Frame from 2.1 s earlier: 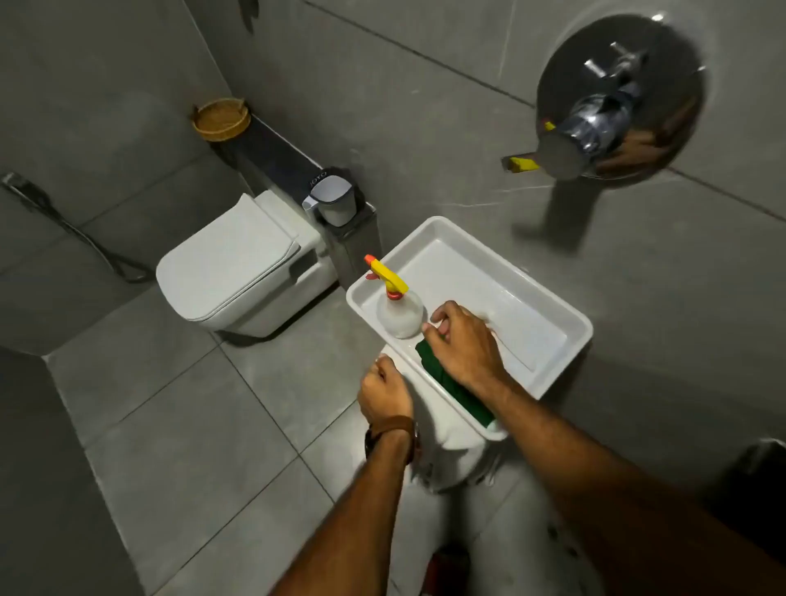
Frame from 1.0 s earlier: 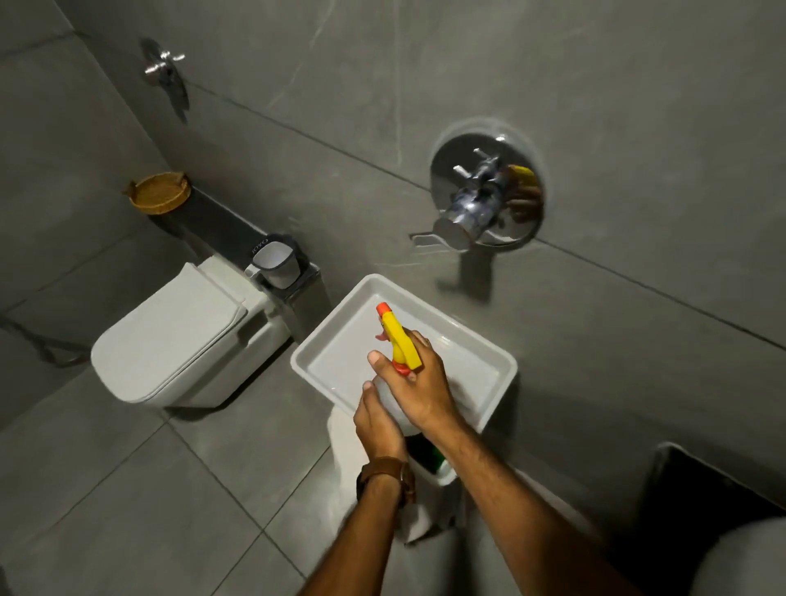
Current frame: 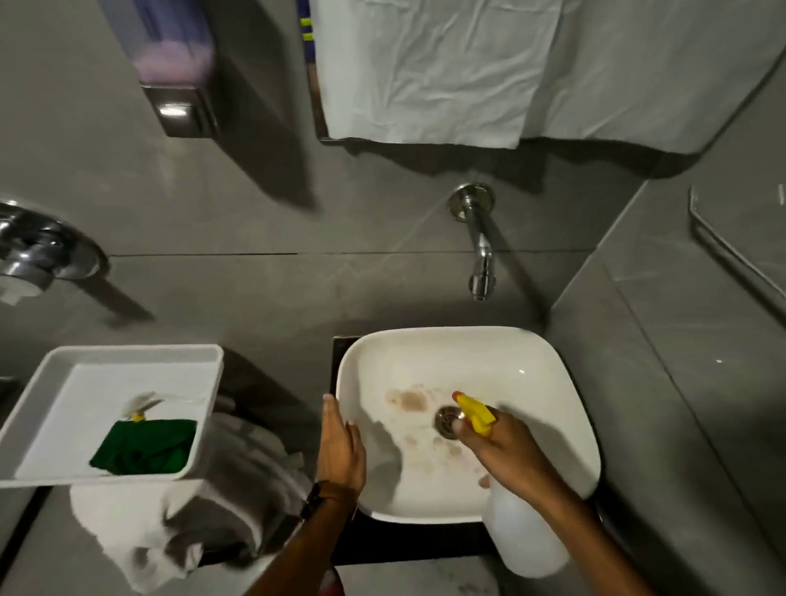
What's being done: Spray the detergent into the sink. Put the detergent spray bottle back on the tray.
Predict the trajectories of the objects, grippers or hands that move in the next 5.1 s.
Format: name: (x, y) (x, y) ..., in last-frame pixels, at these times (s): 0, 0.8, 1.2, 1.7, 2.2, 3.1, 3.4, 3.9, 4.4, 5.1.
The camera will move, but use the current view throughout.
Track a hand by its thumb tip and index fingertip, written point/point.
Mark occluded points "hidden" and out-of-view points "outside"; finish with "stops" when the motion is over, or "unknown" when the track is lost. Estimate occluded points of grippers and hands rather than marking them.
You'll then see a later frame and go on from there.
translucent spray bottle with yellow nozzle: (513, 504) (571, 477) (635, 569) (543, 580) (536, 516) (576, 560) (470, 498) (253, 439) (74, 425) (80, 448)
left hand: (351, 421)/(329, 398) (352, 418)/(332, 396) (351, 419)/(332, 396) (350, 419)/(332, 396) (348, 418)/(331, 396) (324, 434)/(305, 413) (231, 453)/(211, 436) (86, 486)/(57, 487) (84, 477)/(52, 482) (95, 471)/(51, 474)
right hand: (456, 421)/(450, 394) (524, 393)/(527, 401) (570, 467)/(566, 457) (486, 477)/(486, 474) (484, 423)/(487, 419) (514, 467)/(509, 448) (398, 436)/(387, 411) (140, 412)/(153, 409) outside (159, 403)/(150, 391)

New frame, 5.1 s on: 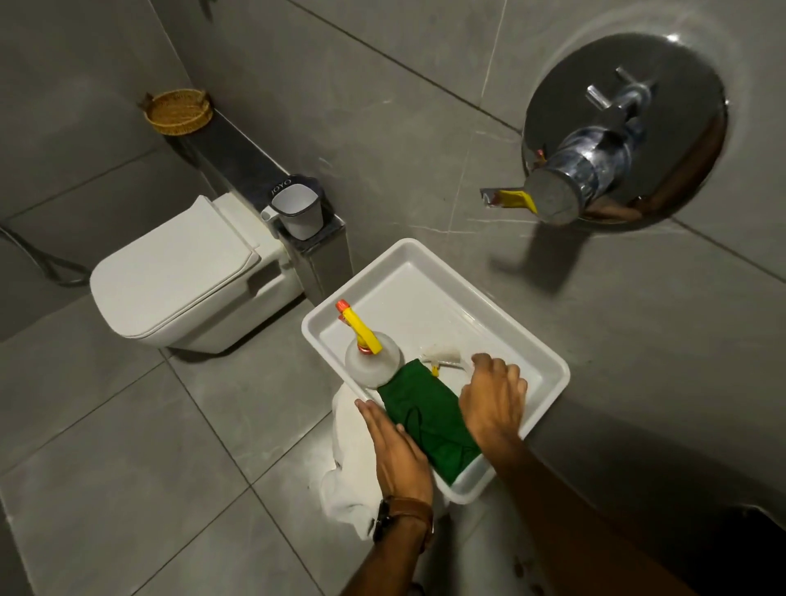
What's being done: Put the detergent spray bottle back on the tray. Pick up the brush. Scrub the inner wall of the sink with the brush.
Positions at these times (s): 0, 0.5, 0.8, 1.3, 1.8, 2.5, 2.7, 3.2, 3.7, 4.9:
white scrub brush with yellow tip: (457, 362) (508, 368) (612, 428) outside outside outside outside outside outside outside
left hand: (396, 423)/(366, 397) (423, 435)/(393, 405) (556, 472)/(519, 425) outside outside outside outside outside outside outside
right hand: (474, 388)/(473, 364) (519, 416)/(525, 403) (654, 490)/(641, 460) outside outside outside outside outside outside outside

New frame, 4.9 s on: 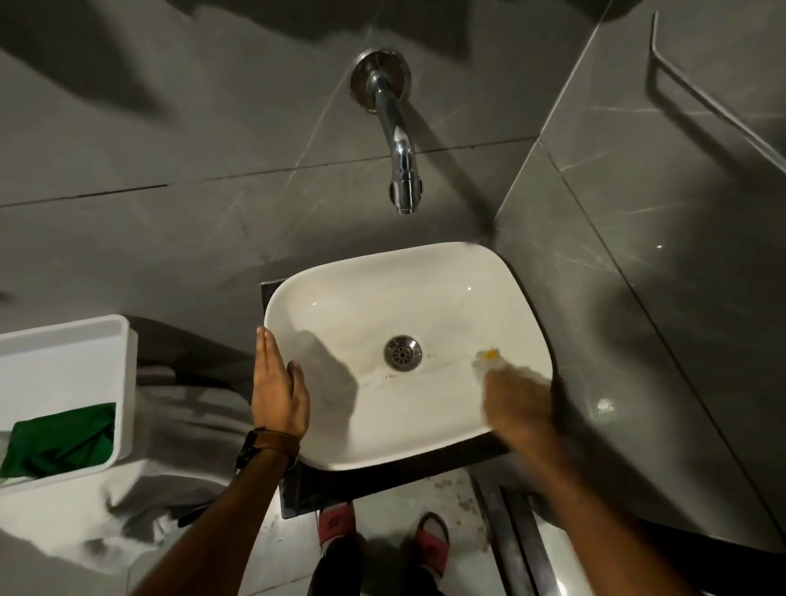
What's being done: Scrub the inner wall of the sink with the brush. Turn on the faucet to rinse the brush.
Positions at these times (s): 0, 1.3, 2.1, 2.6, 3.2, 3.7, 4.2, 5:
white scrub brush with yellow tip: (495, 375) (339, 334) (386, 356) (459, 366) (457, 299) (317, 374) (432, 389) (442, 284)
left hand: (292, 361)/(266, 330) (294, 360)/(267, 331) (293, 362)/(266, 331) (291, 361)/(265, 330) (291, 359)/(265, 330) (294, 359)/(266, 331) (294, 362)/(265, 332) (391, 199)/(394, 194)
right hand: (496, 380)/(495, 381) (350, 354)/(341, 332) (395, 382)/(390, 360) (464, 381)/(458, 382) (456, 318)/(460, 296) (329, 403)/(328, 391) (443, 412)/(438, 406) (456, 293)/(449, 295)

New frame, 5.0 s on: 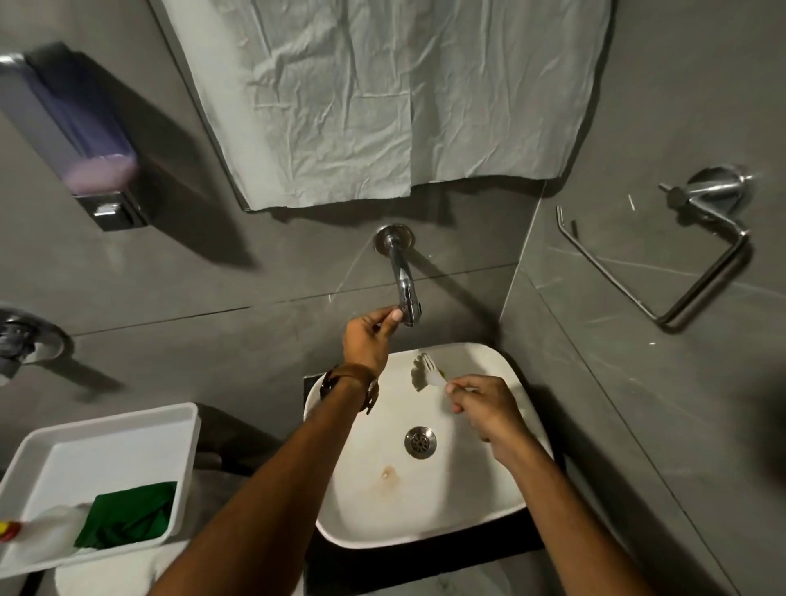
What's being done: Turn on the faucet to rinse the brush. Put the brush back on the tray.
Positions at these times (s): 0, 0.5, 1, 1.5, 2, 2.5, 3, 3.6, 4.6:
white scrub brush with yellow tip: (440, 379) (435, 369) (430, 360) (433, 366) (436, 378) (440, 394) (390, 419) (171, 461) (114, 462)
left hand: (398, 317)/(402, 312) (412, 304)/(406, 309) (425, 303)/(408, 308) (422, 308)/(413, 312) (430, 310)/(411, 309) (432, 304)/(402, 309) (296, 369)/(293, 360) (91, 518)/(75, 523) (97, 544)/(55, 559)
right hand: (451, 385)/(446, 387) (444, 371)/(442, 371) (444, 362)/(438, 368) (446, 372)/(443, 368) (449, 379)/(444, 385) (452, 396)/(450, 395) (397, 416)/(401, 440) (184, 461)/(177, 457) (143, 459)/(139, 448)

